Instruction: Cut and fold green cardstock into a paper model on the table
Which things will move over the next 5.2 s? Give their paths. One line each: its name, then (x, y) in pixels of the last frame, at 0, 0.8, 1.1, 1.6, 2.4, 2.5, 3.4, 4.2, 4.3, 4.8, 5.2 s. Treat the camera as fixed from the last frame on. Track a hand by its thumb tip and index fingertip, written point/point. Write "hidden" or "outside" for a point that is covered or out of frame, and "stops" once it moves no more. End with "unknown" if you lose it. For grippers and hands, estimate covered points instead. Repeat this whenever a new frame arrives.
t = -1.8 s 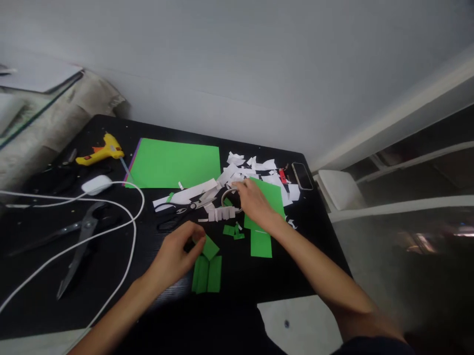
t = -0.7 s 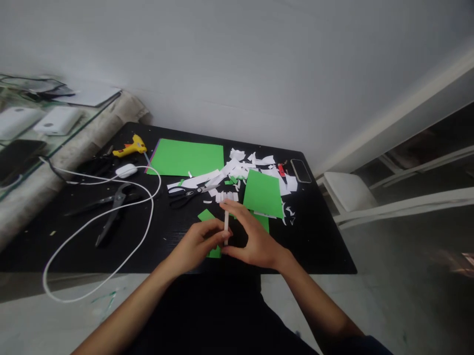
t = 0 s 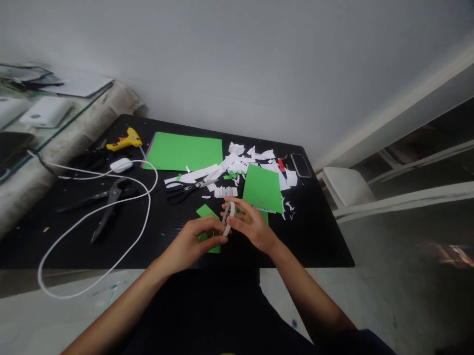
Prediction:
roll of white tape: (228, 219) (226, 219) (225, 221) (223, 225) (223, 222) (223, 222) (234, 217) (240, 212) (240, 213) (236, 217) (237, 219)
black-handled scissors: (187, 189) (187, 189) (187, 189) (187, 189) (187, 189) (187, 189) (189, 188) (179, 189) (178, 194) (188, 212) (191, 215)
left hand: (227, 237)/(226, 239) (226, 231)/(229, 234) (228, 233)/(227, 238) (231, 239)/(228, 246) (229, 234)/(228, 238) (229, 232)/(228, 236) (186, 194)/(187, 191) (168, 196)/(167, 191) (164, 202)/(164, 195) (180, 223)/(166, 222) (173, 221)/(170, 223)
right hand: (226, 220)/(225, 200) (223, 241)/(225, 205) (223, 242)/(221, 222) (225, 250)/(226, 231) (227, 240)/(225, 225) (227, 241)/(225, 227) (227, 234)/(230, 206) (230, 223)/(231, 197) (229, 224)/(231, 197) (228, 227)/(228, 198) (228, 227)/(227, 198)

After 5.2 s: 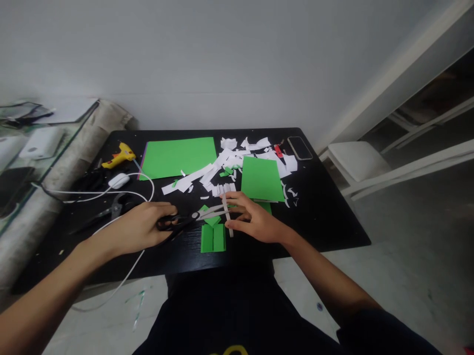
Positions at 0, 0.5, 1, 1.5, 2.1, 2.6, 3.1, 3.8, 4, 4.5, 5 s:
roll of white tape: (228, 217) (228, 225) (224, 240) (215, 253) (230, 230) (225, 233) stops
black-handled scissors: (190, 218) (184, 212) (178, 203) stops
small folded green cardstock strip: (211, 220) (211, 220) (211, 220) (211, 220) (211, 220) (205, 214) (200, 206) (204, 214) (206, 212) (204, 217) (197, 224)
cut strip of white tape: hidden hidden hidden hidden (185, 208) (183, 217) (192, 218) (198, 216) (203, 218) (190, 223) (179, 231)
left hand: (172, 227)/(170, 230) (174, 222)/(165, 225) (171, 216)/(162, 217) (212, 218)/(212, 216) (188, 215)/(188, 219) (183, 220)/(186, 227) (191, 222)/(194, 229) (202, 220)/(201, 224) (200, 222)/(202, 228) (198, 225)/(188, 229) (196, 231)/(178, 238)
right hand: (226, 225)/(221, 196) (228, 232)/(221, 206) (229, 246)/(222, 206) (224, 256)/(215, 212) (236, 238)/(223, 213) (209, 219)/(202, 206) (207, 206)/(211, 205) (206, 217)/(217, 212) (207, 212)/(215, 203) (205, 224)/(207, 209) (206, 229)/(205, 216)

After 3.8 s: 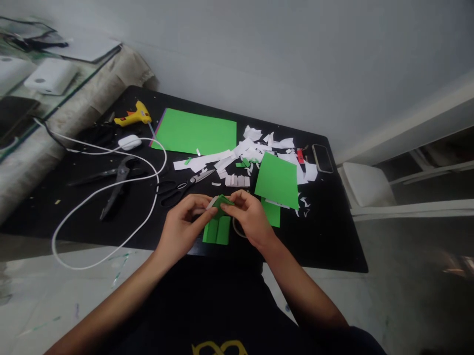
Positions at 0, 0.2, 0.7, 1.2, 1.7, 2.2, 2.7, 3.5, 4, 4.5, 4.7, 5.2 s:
small folded green cardstock strip: (222, 203) (225, 202) (224, 208) (218, 214) (216, 224) (211, 229) (213, 228) (222, 210) (232, 209) stops
cut strip of white tape: (212, 203) (217, 206) (203, 209) (193, 215) (193, 222) (190, 222) (192, 218) (194, 202) (224, 211) stops
left hand: (217, 209)/(212, 211) (213, 210)/(212, 216) (210, 212)/(200, 214) (208, 219)/(191, 222) (207, 226)/(191, 229) (206, 227)/(188, 230) (210, 227)/(191, 226) (215, 215)/(195, 210) (215, 216)/(215, 221) (214, 217)/(216, 222) (214, 216)/(216, 221) (215, 213)/(215, 218)
right hand: (220, 205)/(231, 203) (222, 202)/(230, 194) (220, 214)/(224, 198) (220, 220)/(223, 206) (220, 241)/(216, 214) (231, 234)/(221, 224) (219, 236)/(216, 225) (220, 213)/(226, 203) (219, 211)/(226, 204) (221, 212)/(224, 205) stops

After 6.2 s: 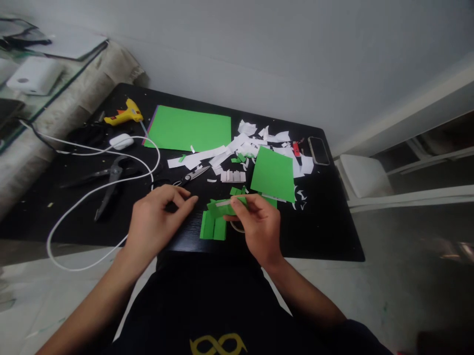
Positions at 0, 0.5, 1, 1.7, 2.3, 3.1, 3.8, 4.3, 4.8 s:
roll of white tape: (237, 225) (237, 225) (240, 216) (245, 207) (243, 207) (243, 214) stops
black-handled scissors: (183, 181) (183, 181) (183, 181) (182, 182) (179, 182) (203, 218) stops
small folded green cardstock strip: (224, 207) (219, 210) (208, 196) stops
cut strip of white tape: (224, 202) (218, 207) (207, 191) stops
left hand: (196, 199)/(186, 210) (216, 208)/(214, 211) (202, 194)/(202, 193) (170, 193)/(166, 186) (170, 198)/(165, 194) (190, 230)/(182, 227) (183, 229)/(180, 226) stops
right hand: (227, 200)/(227, 201) (221, 204)/(221, 207) (234, 224)/(232, 195) (242, 219)/(240, 195) (243, 215)/(239, 204) (239, 232)/(235, 192) (241, 229)/(234, 195) stops

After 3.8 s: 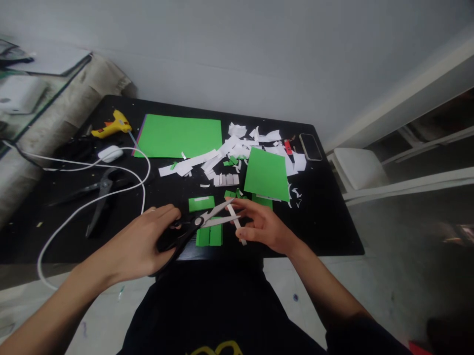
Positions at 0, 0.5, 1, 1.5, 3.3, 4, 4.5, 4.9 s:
roll of white tape: (237, 224) (237, 224) (237, 222) (235, 221) (231, 225) (225, 227) (222, 230) (231, 223)
black-handled scissors: (194, 225) (193, 226) (193, 227) (188, 221) hidden (172, 196) stops
right hand: (234, 234)/(226, 200) (235, 236)/(226, 200) (235, 233)/(227, 200) (233, 227)/(224, 204) (232, 229)/(229, 216) (226, 234)/(227, 205) (223, 244)/(218, 211) (230, 230)/(221, 210)

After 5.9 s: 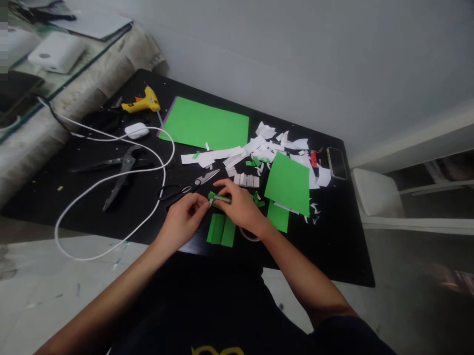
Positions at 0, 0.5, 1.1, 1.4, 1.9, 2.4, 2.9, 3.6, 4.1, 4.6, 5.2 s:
roll of white tape: (250, 232) (250, 232) (250, 232) (250, 232) (250, 232) (250, 232) (252, 225) (267, 225) (265, 229) (268, 227) (262, 232)
black-handled scissors: (191, 186) (191, 186) (191, 186) (191, 186) (191, 186) (191, 186) (191, 186) (195, 184) (191, 186) (209, 209) (216, 225)
small folded green cardstock strip: (218, 200) (222, 209) (222, 210) (221, 211) (219, 209) (220, 206) (221, 204) stops
left hand: (210, 203)/(208, 208) (210, 205)/(208, 209) (209, 203)/(207, 210) (209, 204)/(207, 210) (209, 204)/(206, 209) (215, 203)/(212, 203) (212, 198)/(206, 208) (188, 192)/(183, 194) (179, 199)/(172, 197) (198, 236)/(191, 217) (201, 235)/(196, 230)
right hand: (216, 202)/(212, 190) (214, 198)/(208, 194) (215, 199)/(207, 194) (215, 199)/(206, 195) (210, 202)/(206, 196) (214, 199)/(212, 193) (236, 215)/(234, 202) (254, 237)/(257, 205) (254, 236)/(254, 207) (254, 242)/(254, 205) (249, 254)/(247, 210)

